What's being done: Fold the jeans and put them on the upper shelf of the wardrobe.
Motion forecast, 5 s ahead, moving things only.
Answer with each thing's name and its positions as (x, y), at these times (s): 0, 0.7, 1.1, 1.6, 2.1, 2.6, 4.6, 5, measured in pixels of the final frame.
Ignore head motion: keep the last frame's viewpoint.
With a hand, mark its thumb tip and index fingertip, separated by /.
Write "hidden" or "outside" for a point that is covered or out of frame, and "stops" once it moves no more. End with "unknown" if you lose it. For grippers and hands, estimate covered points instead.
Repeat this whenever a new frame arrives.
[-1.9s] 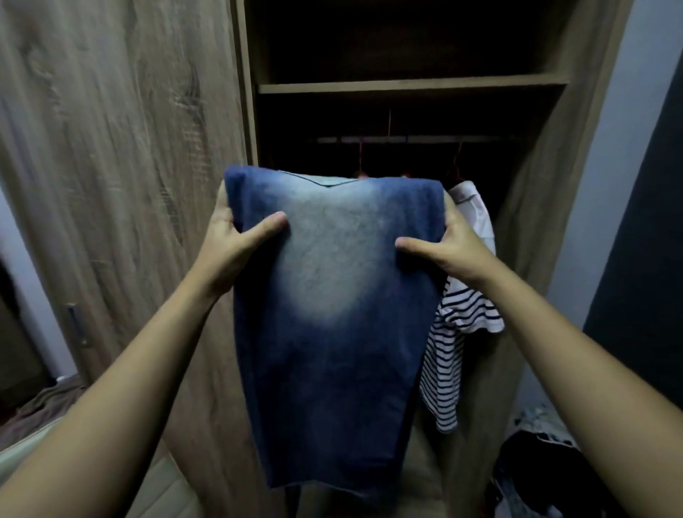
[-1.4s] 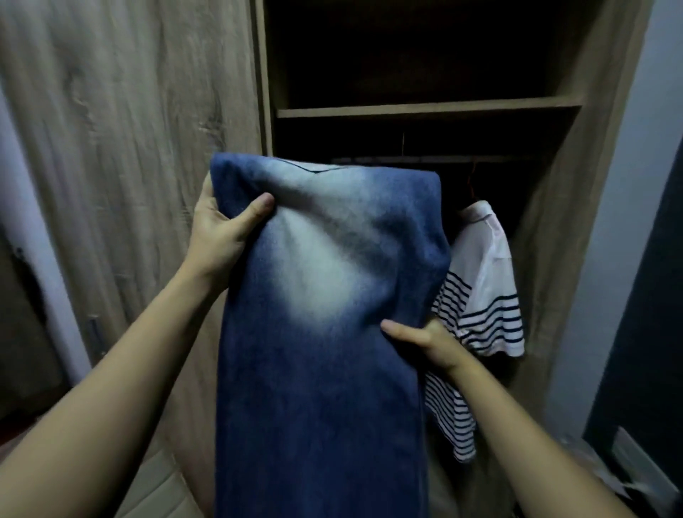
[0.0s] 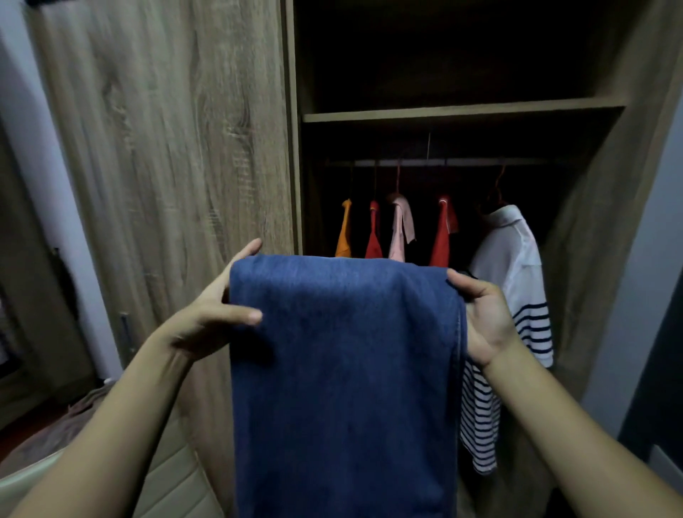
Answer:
blue jeans: (347, 379) (331, 355) (348, 348) (383, 357) (403, 428) (364, 404) (329, 341) (390, 228)
left hand: (264, 329)/(267, 241) (291, 244)/(283, 233) (281, 215)/(285, 213) (308, 242)/(295, 253) (312, 320)/(329, 323) (308, 309)/(309, 304) (275, 280)/(302, 305) (333, 229)/(338, 207)
right hand: (445, 279)/(412, 275) (461, 242)/(454, 254) (409, 275)/(424, 263) (432, 270)/(425, 278) (441, 314)/(435, 310) (442, 342)/(449, 301) (407, 349)/(423, 309) (476, 230)/(493, 194)

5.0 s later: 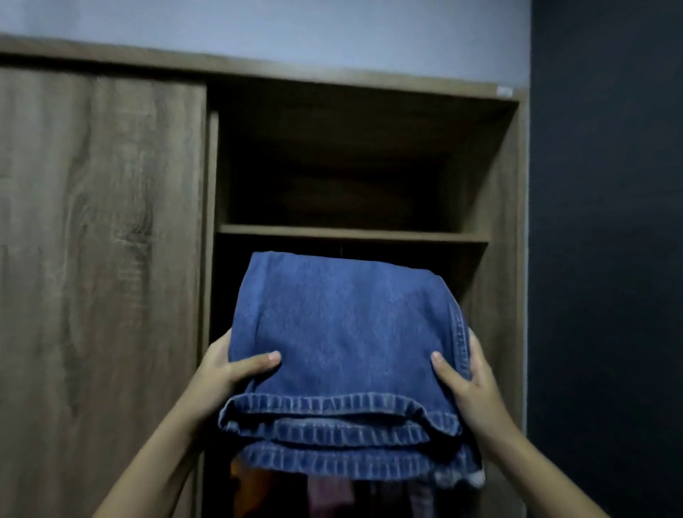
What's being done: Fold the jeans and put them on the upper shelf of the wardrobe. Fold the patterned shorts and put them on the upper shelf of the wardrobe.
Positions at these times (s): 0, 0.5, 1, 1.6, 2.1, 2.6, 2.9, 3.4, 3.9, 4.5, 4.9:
blue jeans: (350, 358) (385, 204) (399, 213) (396, 191) (426, 215) (438, 219) hidden hidden hidden hidden hidden
left hand: (277, 359)/(280, 330) (338, 190)/(334, 182) (380, 238)/(374, 178) (357, 197)/(369, 171) (415, 208)/(404, 202) (362, 264)/(354, 241) (232, 448)/(213, 432) outside unknown
right hand: (431, 351)/(440, 314) (436, 199)/(447, 179) (419, 197)/(430, 170) (416, 195)/(405, 167) (427, 226)/(425, 194) (396, 270)/(399, 242) (281, 431)/(279, 395) outside unknown

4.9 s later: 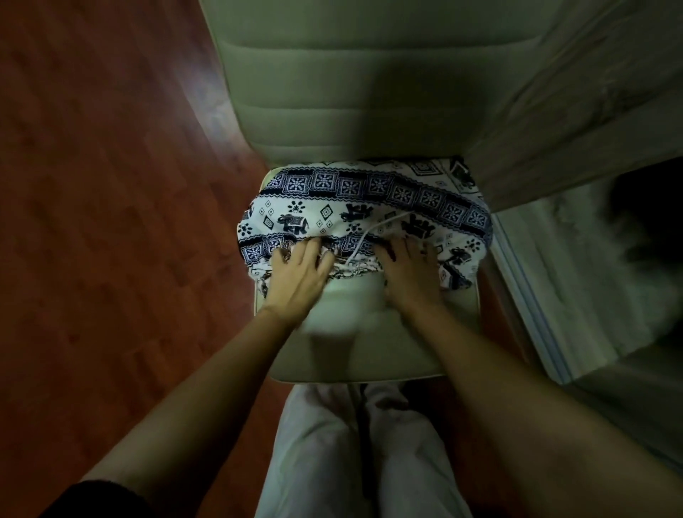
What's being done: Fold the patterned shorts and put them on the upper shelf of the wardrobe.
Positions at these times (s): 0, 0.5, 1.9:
right hand: (394, 287)/(378, 242) (393, 278)/(380, 267) unknown

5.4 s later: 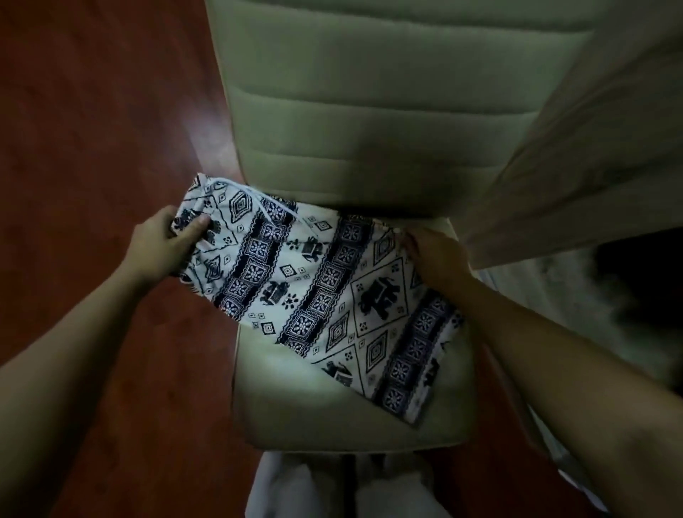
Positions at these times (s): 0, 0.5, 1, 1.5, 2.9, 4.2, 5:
elephant-patterned shorts: (320, 290) (321, 288) (355, 304) (362, 299) (385, 318) (398, 307) (387, 305)
right hand: (404, 233)/(407, 232) (446, 261)/(453, 254) (432, 306)/(437, 281) (445, 321)/(440, 277) (443, 274)/(449, 257) (481, 286)/(494, 283) (445, 306)/(441, 274)

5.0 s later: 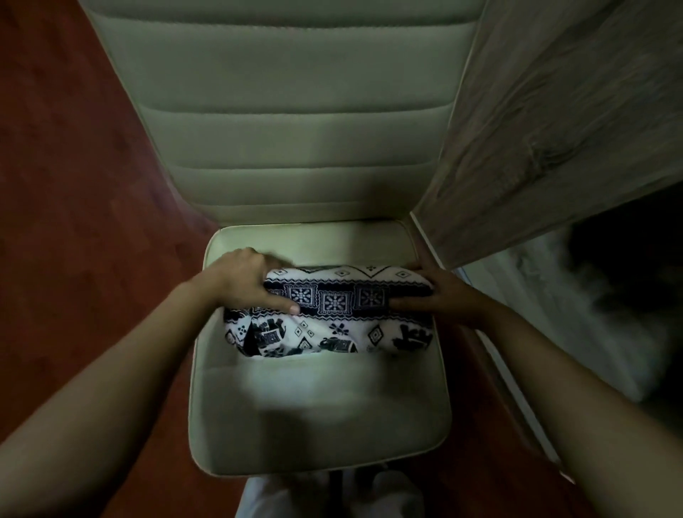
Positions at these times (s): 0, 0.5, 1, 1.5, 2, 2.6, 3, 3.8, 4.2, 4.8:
elephant-patterned shorts: (336, 310) (332, 320) (331, 307) (335, 291) (334, 296) (334, 292) (328, 294) hidden hidden hidden
left hand: (301, 307)/(297, 260) (303, 295)/(287, 240) (254, 284)/(238, 293) (260, 280)/(235, 271) (314, 283)/(307, 251) (294, 278)/(249, 255) (289, 283)/(256, 284) unknown
right hand: (394, 305)/(391, 273) (387, 278)/(422, 252) (390, 292)/(397, 280) (389, 285)/(418, 274) (352, 286)/(358, 253) (354, 281)/(411, 261) (346, 298)/(384, 276) unknown

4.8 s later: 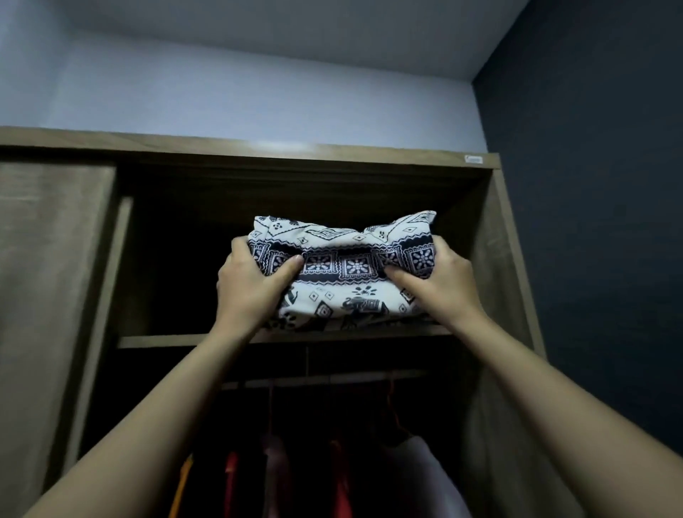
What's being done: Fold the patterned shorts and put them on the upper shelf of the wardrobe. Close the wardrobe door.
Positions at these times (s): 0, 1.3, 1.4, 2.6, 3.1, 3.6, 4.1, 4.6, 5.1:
elephant-patterned shorts: (344, 269) (395, 291) (395, 291) hidden hidden hidden hidden hidden hidden
wooden sliding wardrobe door: (45, 320) (45, 320) (45, 320) outside outside outside outside outside outside
left hand: (301, 253)/(262, 241) (356, 268)/(345, 248) (343, 285)/(333, 257) outside outside outside outside outside outside
right hand: (388, 267)/(411, 247) (408, 277)/(409, 260) (383, 313)/(380, 292) outside unknown

